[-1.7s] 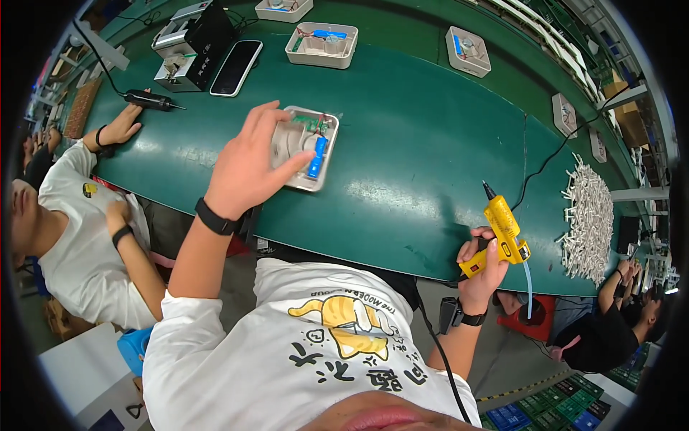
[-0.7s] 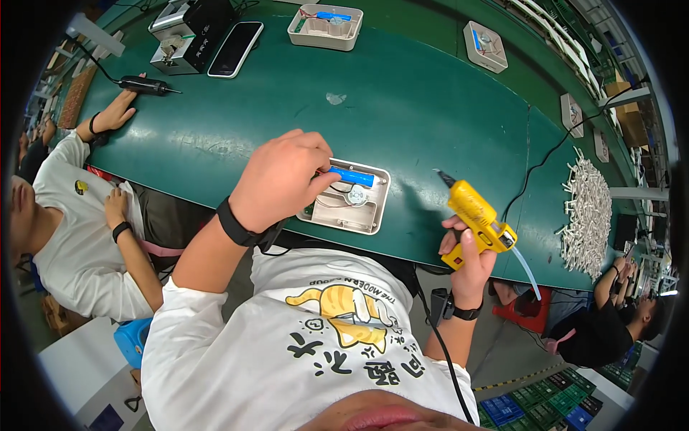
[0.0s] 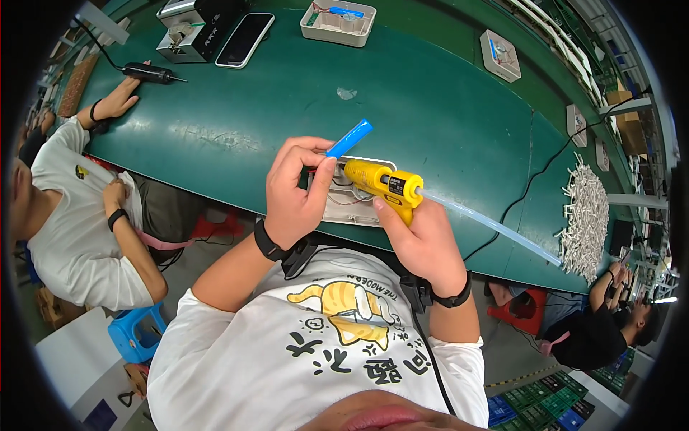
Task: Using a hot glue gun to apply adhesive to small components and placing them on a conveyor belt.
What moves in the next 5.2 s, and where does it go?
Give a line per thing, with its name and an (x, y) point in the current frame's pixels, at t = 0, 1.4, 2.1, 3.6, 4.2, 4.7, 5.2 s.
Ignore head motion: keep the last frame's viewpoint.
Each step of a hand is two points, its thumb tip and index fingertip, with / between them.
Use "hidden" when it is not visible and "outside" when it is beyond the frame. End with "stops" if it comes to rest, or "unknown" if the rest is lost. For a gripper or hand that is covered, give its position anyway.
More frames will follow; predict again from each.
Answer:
yellow hot glue gun: (385, 185) (437, 194) (436, 198) (395, 192) (497, 210) stops
white plastic housing with blue battery: (353, 194) (353, 185) (350, 185) (347, 184) (454, 63) (517, 50) (517, 50)
white plastic housing with blue battery: outside outside outside outside outside outside (436, 16)
left hand: (331, 162)/(321, 164) (338, 170)/(324, 169) (343, 170)/(349, 161) (321, 181)/(345, 153) (395, 83)/(411, 60) (402, 25)/(400, 1) (432, 40)/(403, 7)
right hand: (382, 204)/(380, 195) (427, 209)/(418, 202) (425, 216)/(421, 222) (389, 211)/(384, 203) (489, 223)/(478, 214) (483, 220)/(474, 210) (486, 217)/(477, 208)

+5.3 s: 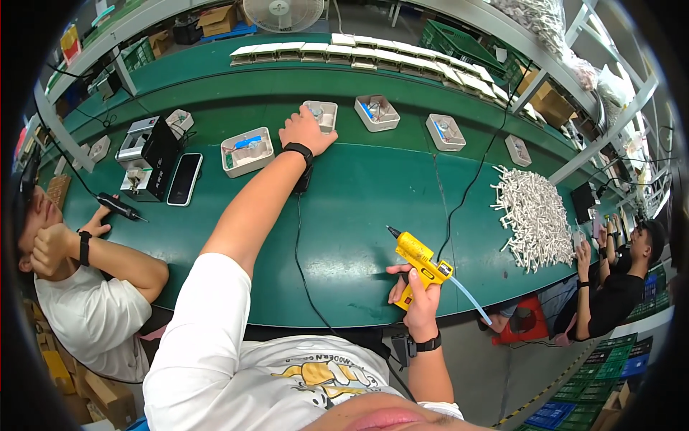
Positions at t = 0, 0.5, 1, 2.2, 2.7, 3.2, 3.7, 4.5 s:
yellow hot glue gun: (420, 259) (432, 257) (431, 261) (341, 278) (375, 275) (377, 276) (376, 273) (376, 279)
white plastic housing with blue battery: (319, 116) (325, 252) (307, 297) (282, 286) (277, 282) (275, 279) (276, 278) (283, 279)
left hand: (333, 134)/(302, 114) (300, 279)/(305, 223) (296, 284)/(287, 280) (285, 272)/(276, 273) (292, 280)/(282, 280) (290, 281)/(283, 279) (291, 269)/(279, 270) (298, 271)/(305, 263)
right hand: (413, 270)/(403, 266) (427, 268)/(414, 264) (424, 272)/(412, 268) (338, 296)/(336, 296) (368, 292)/(367, 297) (374, 295)/(371, 303) (371, 288)/(364, 292) (372, 291)/(370, 301)

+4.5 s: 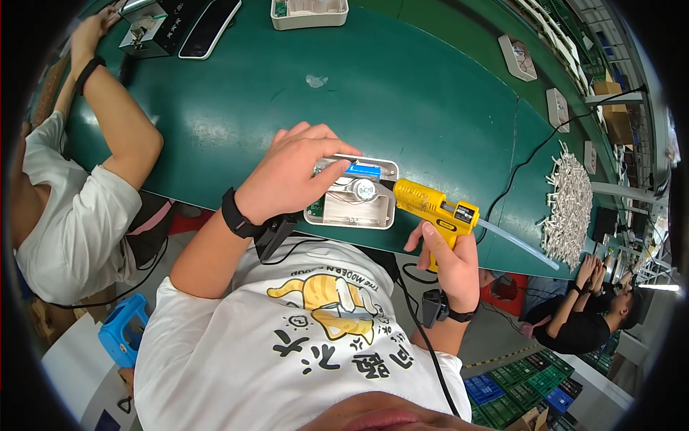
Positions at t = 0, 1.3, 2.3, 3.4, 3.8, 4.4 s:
yellow hot glue gun: (435, 207) (414, 193) hidden (488, 203) (492, 201) hidden
white plastic housing with blue battery: (352, 192) (347, 194) (513, 54) stops
white plastic housing with blue battery: outside outside outside (354, 81) (306, 155) (302, 180)
left hand: (343, 166)/(354, 157) (312, 176)/(337, 157) (302, 23)/(302, 2) (317, 105)/(301, 98) (319, 185)/(312, 180) (291, 154)/(290, 146)
right hand: (428, 220)/(418, 229) (409, 207)/(394, 198) unknown

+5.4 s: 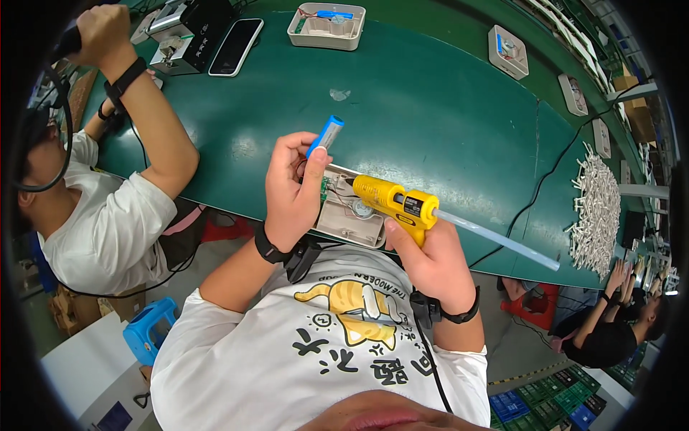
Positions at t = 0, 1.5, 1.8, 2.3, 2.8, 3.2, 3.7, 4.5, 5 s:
yellow hot glue gun: (396, 201) (450, 222) (438, 218) (441, 228) (447, 232) (404, 220) (408, 213) (504, 216) (505, 216)
white plastic housing with blue battery: (353, 208) (358, 209) (354, 211) (353, 215) (351, 214) (345, 215) (342, 215) (420, 58) (471, 27)
left hand: (321, 153)/(317, 140) (343, 187)/(348, 174) (350, 184)/(353, 172) (348, 191)/(351, 183) (343, 190)/(357, 179) (332, 197)/(358, 179) (327, 200)/(358, 179) (357, 115)/(368, 76) (305, 60)/(307, 35)
right hand: (390, 228)/(388, 222) (441, 233)/(433, 237) (427, 237)/(422, 241) (432, 246)/(426, 249) (432, 252)/(426, 246) (398, 240)/(391, 237) (397, 234)/(392, 233) (496, 230)/(485, 221) unknown

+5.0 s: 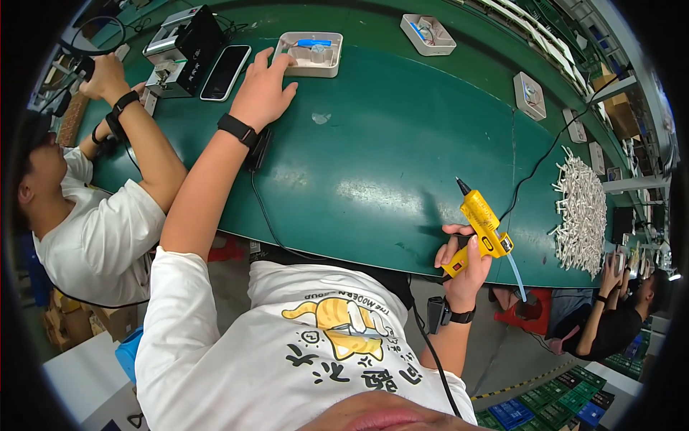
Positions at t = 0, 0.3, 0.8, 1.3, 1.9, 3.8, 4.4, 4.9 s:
yellow hot glue gun: (484, 223) (485, 223) (485, 223) (444, 236) (423, 207) (419, 222) (418, 214) (422, 215)
white plastic housing with blue battery: (308, 54) (334, 129) (342, 204) (337, 216) stops
left hand: (289, 85)/(291, 60) (309, 151)/(303, 145) (325, 187)/(313, 183) (323, 199)/(312, 198) (321, 202)/(314, 199) (320, 203)/(312, 203) (320, 200)/(311, 196) (323, 198)/(329, 183)

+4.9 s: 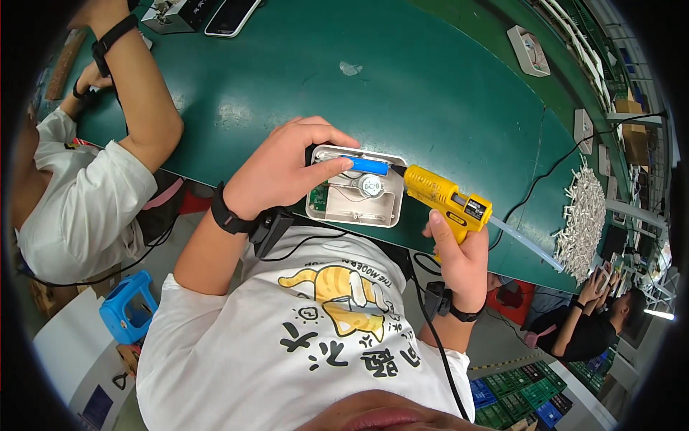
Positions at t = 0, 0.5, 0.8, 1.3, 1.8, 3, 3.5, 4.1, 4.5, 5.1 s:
yellow hot glue gun: (448, 199) (448, 202) (445, 204) (453, 212) (403, 197) (504, 208) (499, 178) (504, 96) stops
white plastic housing with blue battery: (356, 186) (358, 186) (357, 187) (358, 189) (358, 191) (391, 59) outside outside outside outside
left hand: (345, 165)/(352, 148) (346, 162)/(351, 152) (344, 158)/(349, 149) (342, 162)/(350, 152) (326, 177)/(355, 149) (343, 84)/(357, 60) (371, 94)/(381, 72) (418, 44)/(419, 22) (393, 117)/(408, 92) (406, 114)/(380, 114)
right hand: (433, 216)/(430, 209) (435, 217)/(430, 208) (432, 221)/(431, 211) (437, 229)/(437, 217) (394, 218)/(395, 209) (495, 219)/(484, 210) (494, 189)/(480, 182) (502, 103)/(488, 98) (500, 107)/(485, 102) (503, 114)/(488, 101)

